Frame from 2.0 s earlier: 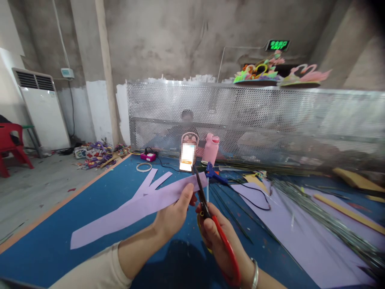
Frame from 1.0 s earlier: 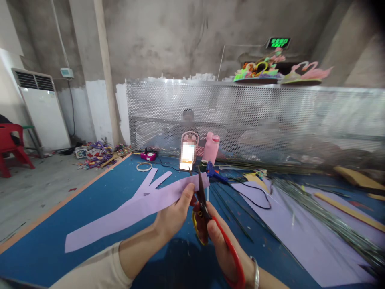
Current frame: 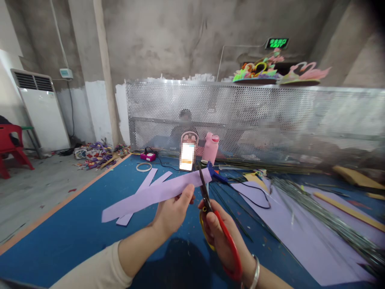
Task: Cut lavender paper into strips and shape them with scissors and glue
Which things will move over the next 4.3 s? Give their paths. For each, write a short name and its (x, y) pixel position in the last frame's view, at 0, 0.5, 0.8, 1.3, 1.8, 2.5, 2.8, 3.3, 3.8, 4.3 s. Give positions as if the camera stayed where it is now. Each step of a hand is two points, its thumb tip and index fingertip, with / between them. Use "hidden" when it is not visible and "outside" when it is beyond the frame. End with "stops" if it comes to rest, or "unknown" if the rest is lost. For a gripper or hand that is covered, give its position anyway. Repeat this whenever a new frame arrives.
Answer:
red and yellow handled scissors: (209, 209) (206, 210) (207, 209) (207, 208) (207, 208) (206, 212) (211, 208) (234, 191) (230, 192) (239, 189)
long lavender paper strip: (156, 193) (149, 197) (147, 199) (147, 199) (147, 199) (151, 180) (144, 177) (150, 243) (187, 256) (195, 254)
left hand: (191, 184)/(193, 200) (189, 182)/(191, 198) (191, 185)/(191, 203) (191, 185)/(193, 203) (192, 185)/(192, 202) (183, 176)/(189, 187) (172, 167)/(180, 180) (199, 197)/(205, 191) (206, 202)/(209, 195) (215, 224)/(203, 225)
right hand: (206, 211)/(199, 210) (209, 221)/(195, 204) (210, 217)/(194, 204) (208, 213)/(197, 208) (207, 213)/(196, 208) (206, 220)/(194, 210) (204, 216)/(197, 209) (224, 191)/(222, 186) (216, 196)/(217, 185) (222, 194)/(225, 183)

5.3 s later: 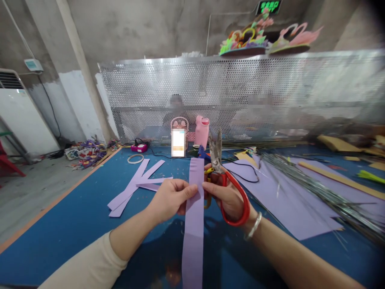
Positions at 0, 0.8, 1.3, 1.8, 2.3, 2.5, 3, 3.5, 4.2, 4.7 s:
red and yellow handled scissors: (218, 170) (210, 176) (209, 177) (214, 173) (224, 165) (236, 171) (234, 189) (235, 192) stops
long lavender paper strip: (194, 225) (196, 226) (203, 228) (205, 226) (200, 220) (194, 219) (192, 218) (199, 217) (194, 215) (198, 214)
left hand: (201, 184)/(191, 200) (192, 179)/(192, 179) (202, 188)/(196, 178) (202, 190)/(199, 185) (193, 180)/(188, 173) (188, 177)/(183, 166) (189, 173)/(185, 178) (183, 169)/(177, 178) (188, 172)/(175, 169) (196, 180)/(192, 189)
right hand: (202, 182)/(205, 171) (196, 186)/(196, 178) (196, 185)/(196, 177) (200, 180)/(202, 176) (212, 166)/(216, 164) (228, 172)/(232, 168) (231, 192)/(235, 188) (219, 178)/(220, 184) (189, 199)/(194, 207) (189, 193)/(192, 200)

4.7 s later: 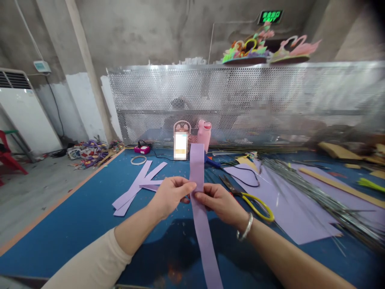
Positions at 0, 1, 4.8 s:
long lavender paper strip: (200, 215) (175, 212) (144, 178)
wide lavender paper sheet: (279, 204) (279, 204) (184, 207)
left hand: (199, 183)/(195, 191) (187, 182)/(196, 180) (154, 170)/(152, 160)
right hand: (193, 194)/(194, 201) (200, 181)/(201, 189) (217, 234)/(193, 232)

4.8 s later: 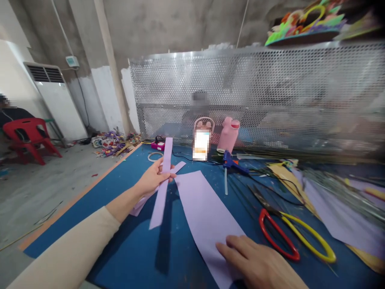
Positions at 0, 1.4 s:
long lavender paper strip: (164, 181) (153, 189)
wide lavender paper sheet: (208, 221) (222, 227)
left hand: (174, 173)/(171, 160) (214, 262)/(224, 254)
right hand: (251, 263)/(218, 253) outside

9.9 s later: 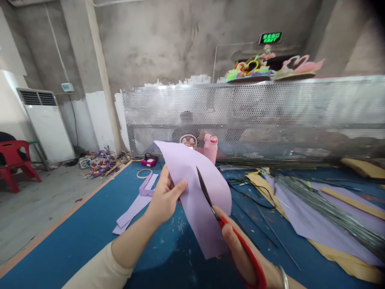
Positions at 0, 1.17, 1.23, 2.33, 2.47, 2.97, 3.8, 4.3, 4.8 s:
red and yellow handled scissors: hidden (221, 216) (221, 216) (214, 219) (214, 220) (213, 222) (217, 220) stops
wide lavender paper sheet: (199, 193) (203, 195) (203, 197) (205, 205) (203, 206) (205, 208) (212, 220) (210, 222) (209, 225)
left hand: (189, 178)/(181, 161) (201, 193)/(194, 173) (201, 193)/(194, 173) (195, 188)/(191, 179) (195, 188)/(192, 179) (193, 188)/(191, 178) (203, 201)/(201, 186) (196, 191)/(201, 201) (200, 196)/(202, 208)

